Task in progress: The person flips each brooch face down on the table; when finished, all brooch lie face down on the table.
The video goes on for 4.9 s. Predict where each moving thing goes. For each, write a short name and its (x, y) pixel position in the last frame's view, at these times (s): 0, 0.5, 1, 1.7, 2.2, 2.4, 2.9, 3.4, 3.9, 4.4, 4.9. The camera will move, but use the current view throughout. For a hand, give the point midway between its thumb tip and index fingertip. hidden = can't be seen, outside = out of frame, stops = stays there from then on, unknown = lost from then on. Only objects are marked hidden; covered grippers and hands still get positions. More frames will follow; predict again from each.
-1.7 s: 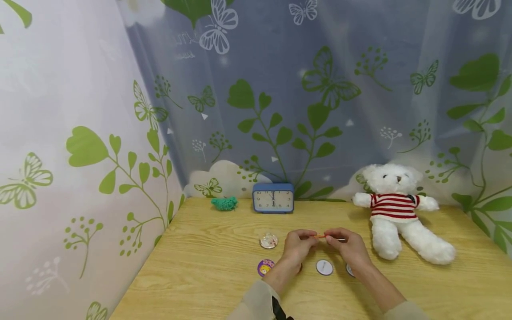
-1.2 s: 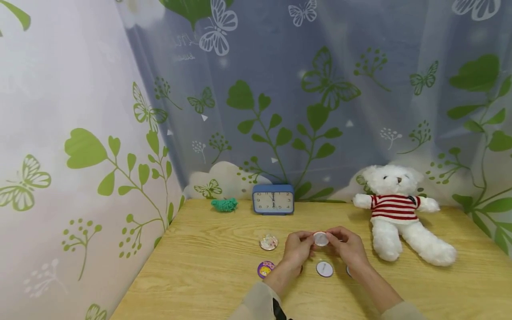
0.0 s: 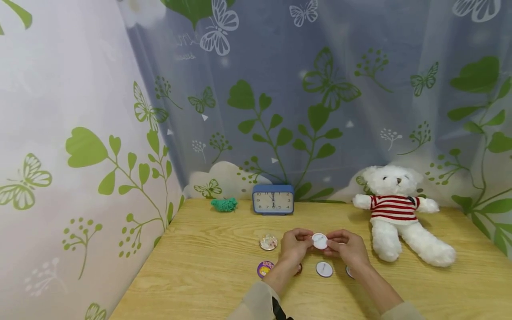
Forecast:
left hand: (311, 234) (311, 237) (313, 239) (314, 238) (315, 238) (315, 238) (313, 236) (302, 227) (296, 226) (290, 224) (290, 227)
right hand: (324, 234) (325, 234) (326, 234) (327, 235) (326, 235) (325, 235) (325, 230) (314, 229) (306, 228) stops

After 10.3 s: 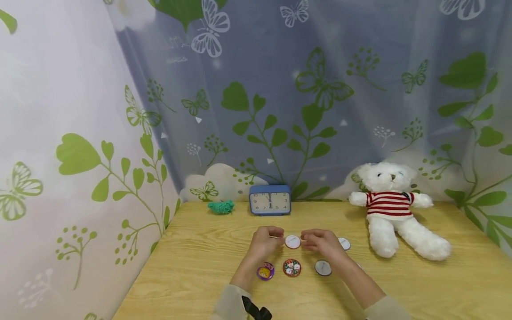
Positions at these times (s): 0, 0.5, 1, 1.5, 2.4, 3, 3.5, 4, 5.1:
dark patterned brooch with white back: (292, 268) (292, 268) (292, 268) (292, 267) (295, 266) (293, 263) (292, 258) (291, 257) (288, 257)
left hand: (282, 233) (275, 244) (280, 253) (286, 260) (293, 266) (292, 263) (292, 254) (289, 253) (281, 250)
right hand: (301, 231) (303, 244) (302, 253) (300, 257) (298, 257) (297, 255) (295, 252) (295, 251) (293, 256)

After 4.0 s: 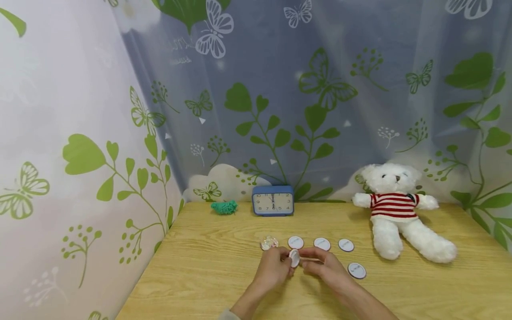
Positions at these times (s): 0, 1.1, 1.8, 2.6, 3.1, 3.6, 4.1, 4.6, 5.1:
left hand: (292, 254) (284, 250) (287, 256) (288, 256) (291, 255) (290, 253) (291, 252) (291, 252) (276, 247)

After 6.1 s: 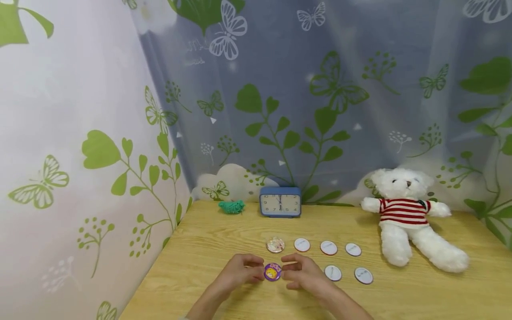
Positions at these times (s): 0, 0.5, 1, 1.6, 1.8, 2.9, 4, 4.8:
left hand: (264, 262) (266, 264) (273, 267) (276, 265) (275, 265) (268, 254) stops

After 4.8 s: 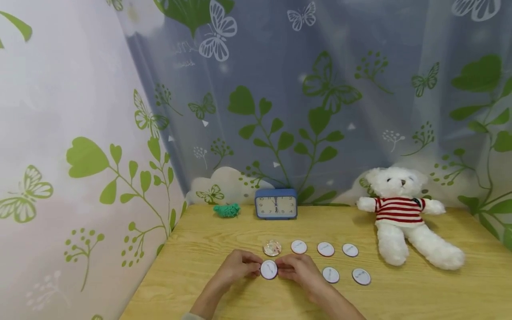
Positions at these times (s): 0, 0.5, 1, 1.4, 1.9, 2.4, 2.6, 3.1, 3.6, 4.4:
left hand: (263, 260) (262, 259) (261, 258) (257, 249) (256, 240) (263, 238) (264, 239) (265, 240) (263, 237) (264, 233)
right hand: (278, 255) (276, 256) (278, 254) (287, 236) (284, 233) (278, 237) (278, 238) (280, 238) (279, 236) (277, 235)

